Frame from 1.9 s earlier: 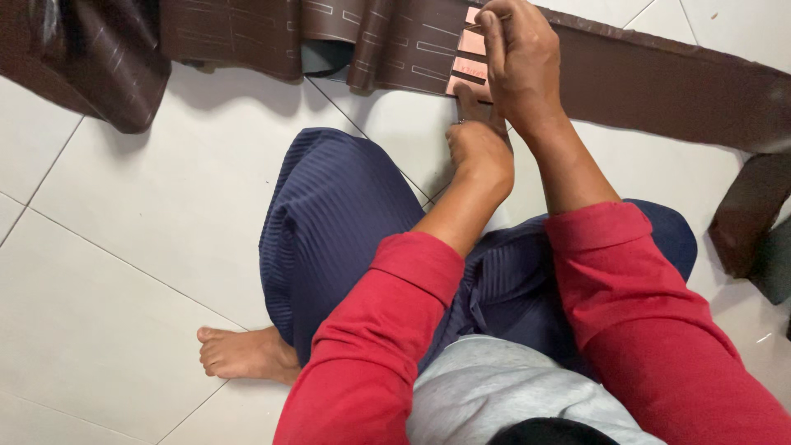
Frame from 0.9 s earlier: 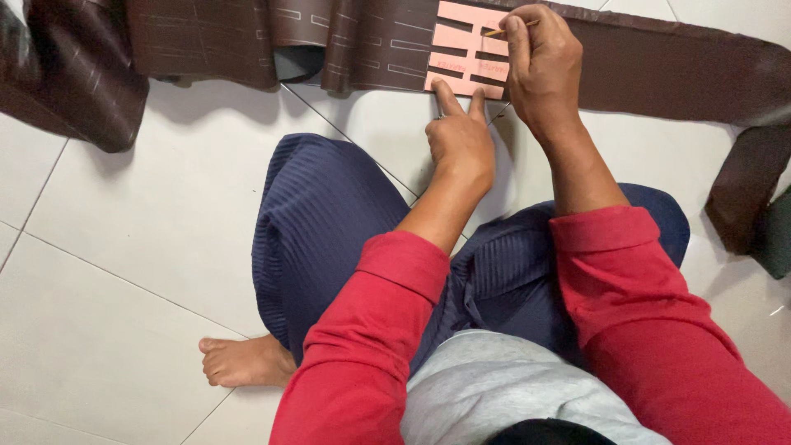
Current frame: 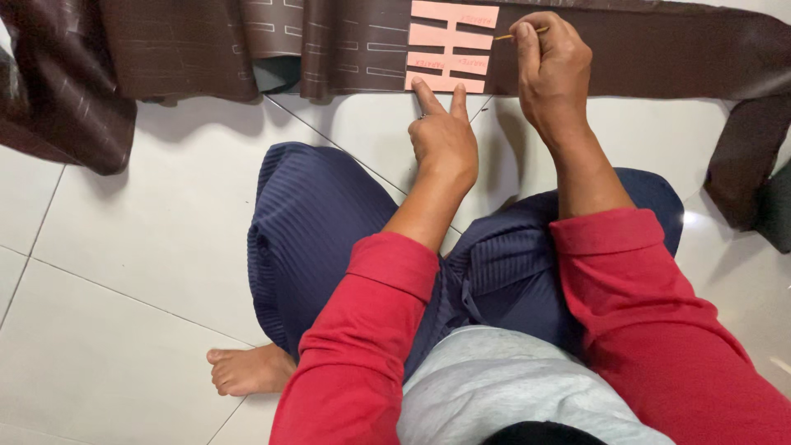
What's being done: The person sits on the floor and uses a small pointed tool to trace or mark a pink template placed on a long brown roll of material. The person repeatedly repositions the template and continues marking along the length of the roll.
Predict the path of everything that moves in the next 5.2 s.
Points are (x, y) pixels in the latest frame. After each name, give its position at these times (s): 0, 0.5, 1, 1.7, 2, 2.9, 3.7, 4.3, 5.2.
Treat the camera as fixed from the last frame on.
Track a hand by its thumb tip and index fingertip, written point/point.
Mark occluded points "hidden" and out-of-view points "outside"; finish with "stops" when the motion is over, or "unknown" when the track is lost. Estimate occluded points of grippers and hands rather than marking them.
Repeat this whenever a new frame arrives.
thin pointed marking tool: (508, 36) (503, 50) (476, 44) (456, 47) (427, 44) (450, 46) (422, 46) (485, 34) (480, 48)
left hand: (449, 149)/(453, 80) (448, 147)/(452, 80) (449, 153)/(453, 82) (454, 144)/(453, 81) (458, 139)/(444, 105) (453, 146)/(454, 86) (461, 133)/(447, 103) (451, 151)/(452, 86) (451, 146)/(456, 80)
right hand: (524, 24)/(519, 31) (516, 37)/(512, 43) (490, 32)/(488, 36) (466, 39)/(465, 39) (437, 37)/(436, 39) (460, 34)/(461, 38) (436, 40)/(435, 43) (506, 30)/(494, 26) (494, 47)/(491, 44)

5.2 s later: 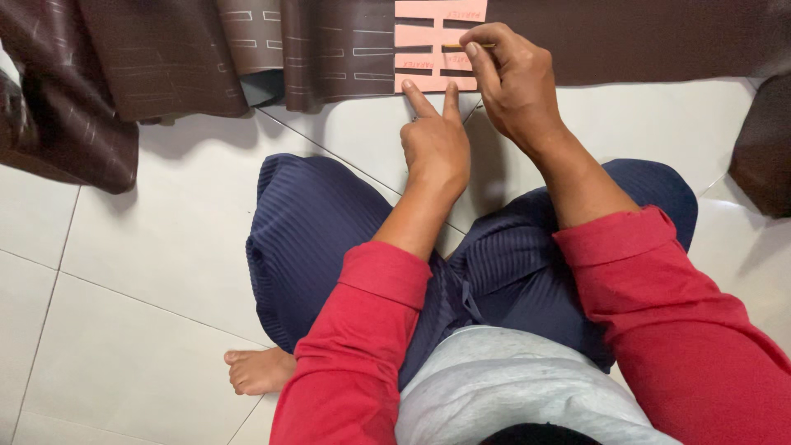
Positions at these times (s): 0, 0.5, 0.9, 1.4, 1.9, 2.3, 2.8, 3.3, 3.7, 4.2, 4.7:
thin pointed marking tool: (459, 47) (496, 51) (495, 56) (495, 69) (489, 72) (450, 73) (483, 81) (486, 83) (458, 78) (435, 76) (405, 74)
left hand: (443, 146)/(443, 78) (442, 144)/(442, 80) (460, 144)/(443, 81) (450, 141)/(442, 82) (443, 147)/(440, 83) (441, 148)/(441, 83) (453, 146)/(441, 84) (456, 145)/(442, 82) (440, 156)/(439, 89) (446, 146)/(442, 83) (449, 151)/(438, 100)
right hand: (472, 45)/(470, 41) (511, 49)/(510, 47) (507, 53)/(507, 51) (506, 62)/(507, 60) (498, 63)/(499, 63) (459, 68)/(460, 66) (493, 76)/(495, 74) (496, 77)/(499, 77) (472, 76)/(473, 70) (449, 76)/(449, 72) (418, 71)/(416, 67)

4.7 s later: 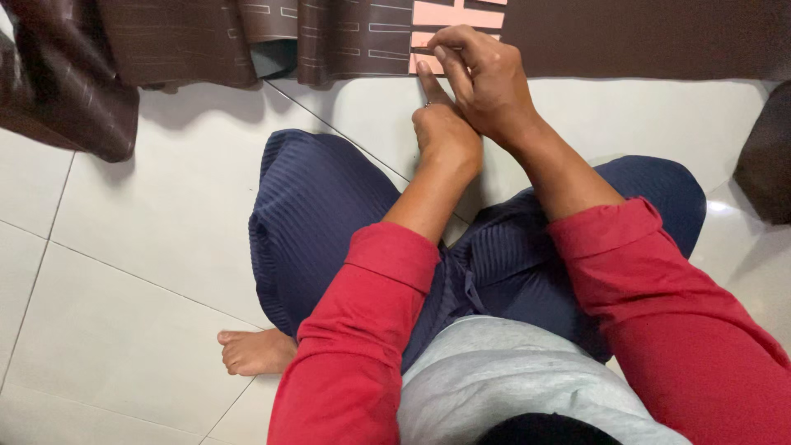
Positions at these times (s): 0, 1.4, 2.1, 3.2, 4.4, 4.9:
pink slotted template: (455, 20) (455, 20) (455, 20) (500, 27) (479, 65) (454, 55)
long brown leather strip: (388, 27) (388, 27) (388, 27) (388, 27) (574, 55) (479, 53)
thin pointed marking tool: (426, 51) (497, 69) (447, 86) hidden hidden hidden
left hand: (461, 137)/(452, 84) (456, 39)/(447, 47) (438, 51)/(444, 43) (448, 56)/(458, 42) (434, 29)/outside (419, 8)/outside
right hand: (440, 49)/(438, 45) (512, 63)/(509, 60) (453, 89)/(442, 77) (561, 19)/(558, 13) (784, 175)/outside unknown

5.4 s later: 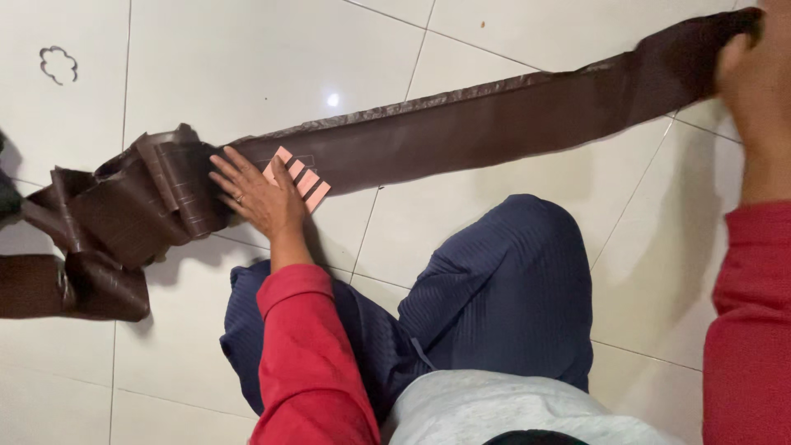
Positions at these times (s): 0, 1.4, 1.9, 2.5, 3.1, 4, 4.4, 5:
pink slotted template: (294, 183) (354, 154) (369, 127) (330, 160) stops
long brown leather strip: (334, 158) (292, 150) (311, 146) (293, 147) (258, 171) (270, 176) (255, 164) (249, 181)
left hand: (278, 155)/(226, 147) (306, 142)/(276, 125) (284, 142)/(243, 116) (276, 144)/(228, 123) (235, 185)/(182, 160) (99, 43)/(42, 65) (85, 17)/(35, 41) (99, 46)/(40, 66)
right hand: (699, 45)/(711, 27) (350, 128)/(350, 131) (386, 110)/(383, 116) (465, 75)/(496, 48) (466, 48)/(507, 3) (455, 34)/(481, 1) (448, 18)/outside (452, 36)/(480, 3)

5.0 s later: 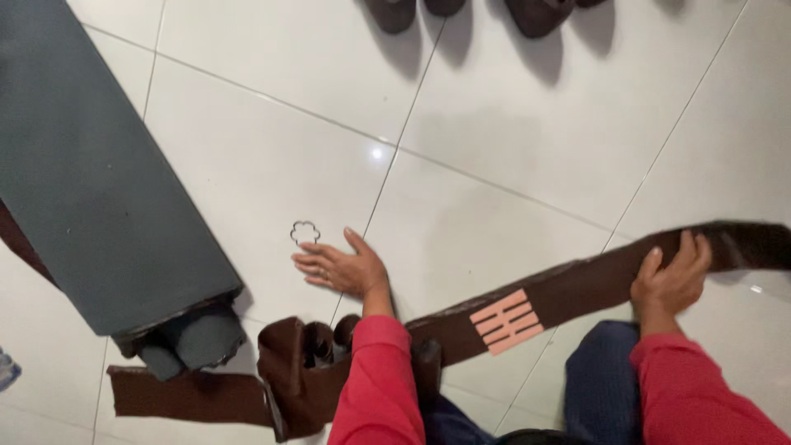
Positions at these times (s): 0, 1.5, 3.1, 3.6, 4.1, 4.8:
long brown leather strip: (450, 339) (461, 400) (478, 395) (472, 413) outside outside
left hand: (347, 229)/(299, 245) outside (475, 373)/(440, 350) (447, 373)/(432, 365) (464, 351)/(443, 333) (465, 348)/(444, 331)
right hand: (656, 250)/(688, 234) (615, 404)/(657, 409) (675, 318)/(688, 321) (661, 343)/(681, 336) outside/(470, 426) (530, 431)/(538, 414)

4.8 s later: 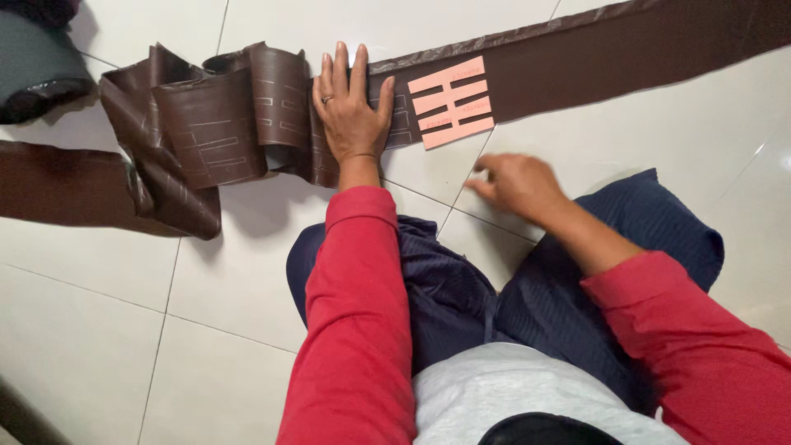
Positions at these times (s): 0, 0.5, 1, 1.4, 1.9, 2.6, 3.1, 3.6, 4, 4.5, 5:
pink slotted template: (451, 103) (451, 102) (459, 94) (437, 92) stops
left hand: (391, 79)/(362, 47) (459, 144)/(419, 108) (436, 126)/(418, 97) (404, 114)/(394, 111) (408, 126)/(393, 113) stops
right hand: (468, 189)/(480, 176) (483, 128)/(504, 82) (497, 105)/(507, 94) (479, 102)/(486, 92) stops

